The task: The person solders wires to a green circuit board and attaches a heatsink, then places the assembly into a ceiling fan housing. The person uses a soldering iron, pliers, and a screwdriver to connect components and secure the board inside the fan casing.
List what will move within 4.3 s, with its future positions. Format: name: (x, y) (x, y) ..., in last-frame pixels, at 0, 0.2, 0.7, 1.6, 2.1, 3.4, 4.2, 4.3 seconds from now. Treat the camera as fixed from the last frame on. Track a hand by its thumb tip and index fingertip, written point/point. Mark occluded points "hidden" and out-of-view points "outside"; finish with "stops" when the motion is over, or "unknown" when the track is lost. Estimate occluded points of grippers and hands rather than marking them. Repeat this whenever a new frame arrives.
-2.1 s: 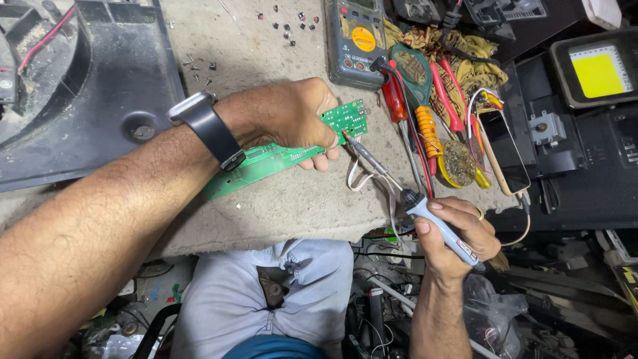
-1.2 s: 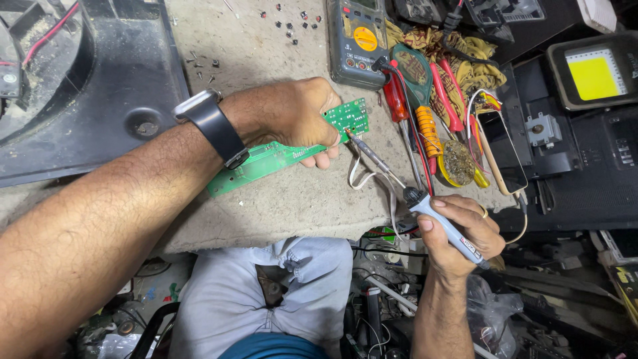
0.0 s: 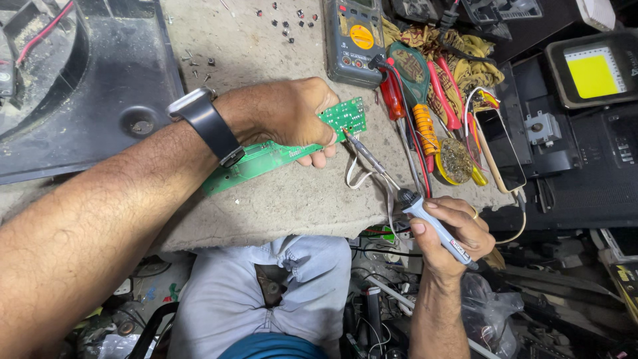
soldering iron with pale blue handle: (411, 201) (412, 202) (421, 196) (427, 193) (423, 192) (423, 190) (433, 192) (427, 194)
right hand: (415, 222)/(429, 204) (416, 221)/(430, 204) (425, 217)/(441, 198) (436, 212)/(448, 196) (430, 212)/(444, 195) (431, 209)/(444, 195) (444, 213)/(456, 197) (435, 212)/(451, 195)

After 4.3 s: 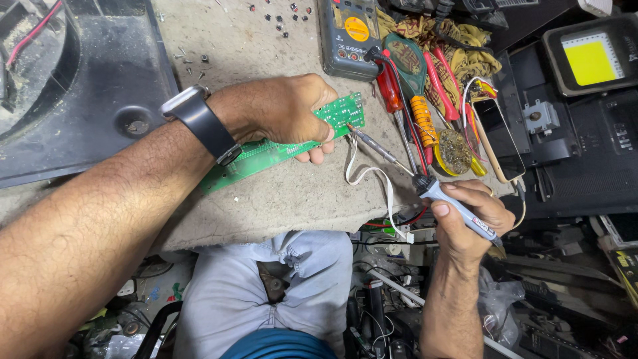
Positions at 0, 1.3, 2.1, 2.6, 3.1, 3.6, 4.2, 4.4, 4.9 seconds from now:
long display circuit board with white ribbon cable: (281, 149) (279, 149) (280, 152) (281, 151) (282, 148) (285, 146) (291, 100) (312, 87) (276, 180)
soldering iron with pale blue handle: (427, 186) (417, 193) (416, 194) (417, 195) (493, 197) (514, 248) (506, 312) (483, 267) (459, 212)
left hand: (329, 136)/(333, 137) (328, 137)/(329, 140) (326, 138)/(328, 142) (327, 137)/(329, 141) (331, 134)/(331, 137) (330, 125)/(327, 133) (296, 130)/(284, 102) (308, 122)/(312, 85) (312, 209)/(317, 147)
right hand: (436, 203)/(451, 186) (431, 215)/(439, 197) (422, 212)/(437, 197) (423, 213)/(436, 197) (506, 220)/(515, 207) (529, 270)/(524, 268) (528, 335)/(522, 330) (501, 279)/(498, 279) (433, 207)/(423, 205)

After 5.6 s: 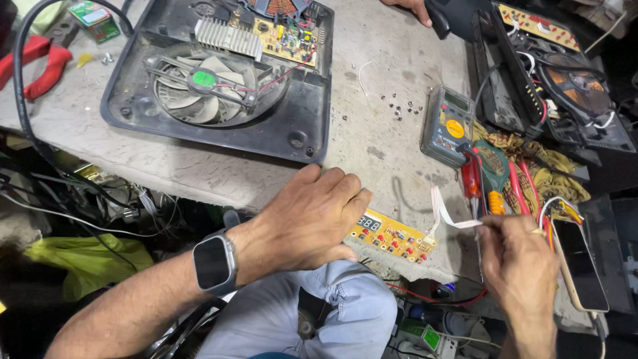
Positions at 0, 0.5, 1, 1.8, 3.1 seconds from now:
long display circuit board with white ribbon cable: (365, 225) (306, 176) (317, 211) (334, 199) (398, 200)
left hand: (345, 243)/(364, 197) (297, 170)/(295, 165) (301, 207)/(314, 181) (336, 201)/(334, 193) (323, 142)/(318, 138)
right hand: (483, 227)/(491, 224) (395, 103)/(391, 97) (377, 111)/(381, 105) (468, 167)/(489, 161) (448, 214)/(439, 192)

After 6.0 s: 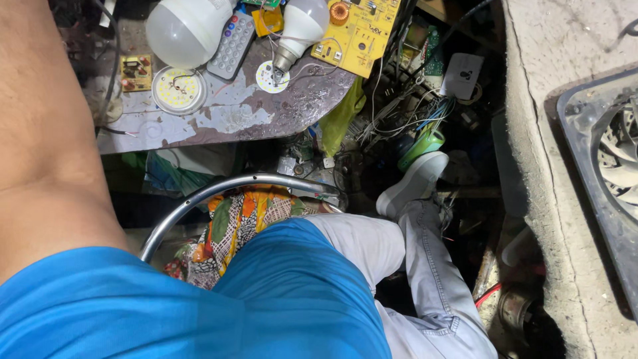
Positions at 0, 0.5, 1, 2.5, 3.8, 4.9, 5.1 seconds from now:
green power circuit board with heatsink: hidden hidden (521, 197) (386, 358) (365, 339) outside (391, 350)

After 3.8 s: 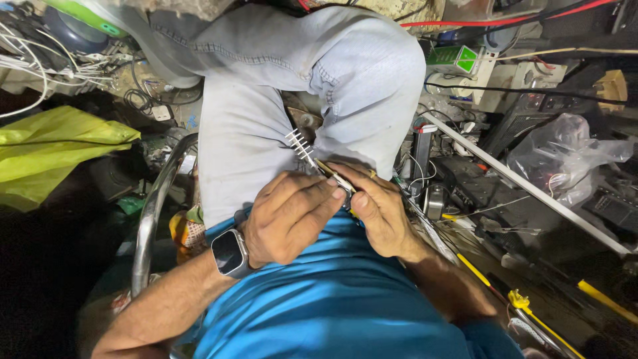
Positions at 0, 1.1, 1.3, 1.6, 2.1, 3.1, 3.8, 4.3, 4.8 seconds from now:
soldering iron with pale blue handle: outside outside outside outside (633, 11) hidden (494, 128) (481, 131) (524, 182)
green power circuit board with heatsink: (337, 182) (359, 179) (355, 145) (341, 135) (361, 70) (410, 80) (414, 79) (415, 79) (320, 153)
left hand: (329, 213)/(339, 190) (323, 201)/(326, 163) (318, 150)/(331, 131) (303, 134)/(318, 122) (310, 106)/(328, 83) (348, 106)/(362, 89) (348, 85)/(365, 71) (354, 82)/(373, 58) (338, 99)/(354, 111)
right hand: (359, 194)/(336, 165) (344, 212)/(348, 146) (324, 175)/(348, 123) (338, 170)/(362, 117) outside/(634, 15) outside (519, 147)/(526, 114) (487, 155)/(509, 130) (550, 209)/(553, 171)

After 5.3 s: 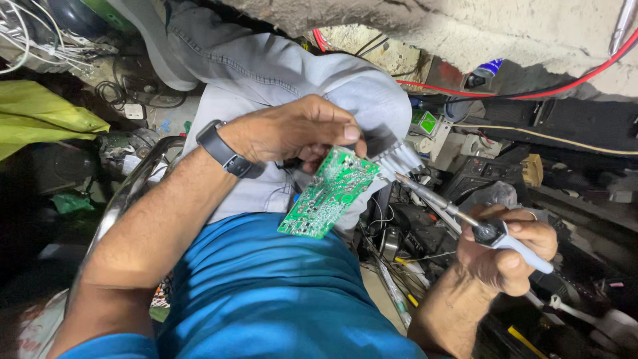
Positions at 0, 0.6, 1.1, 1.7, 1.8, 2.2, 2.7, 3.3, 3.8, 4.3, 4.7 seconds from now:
soldering iron with pale blue handle: (488, 232) (447, 194) (450, 187) (449, 183) (450, 181) (448, 174) (450, 172) (447, 171) (445, 173) (444, 176) (441, 177)
left hand: (352, 137)/(358, 157) (333, 132)/(351, 154) (336, 130)/(358, 153) (337, 132)/(360, 153) (336, 131)/(360, 153) (339, 131)/(361, 154) (341, 141)/(357, 161) (338, 143)/(357, 154) (338, 144)/(353, 154) (339, 150)/(352, 155) (334, 151)/(350, 153)
right hand: (512, 257)/(508, 231) (473, 206)/(471, 192) (475, 196)/(471, 182) (473, 192)/(470, 178) (474, 190)/(469, 176) (472, 181)/(465, 169) (476, 176)/(468, 166) (472, 176)/(464, 167) (469, 179)/(462, 167) (469, 184)/(462, 168) (465, 186)/(461, 169)

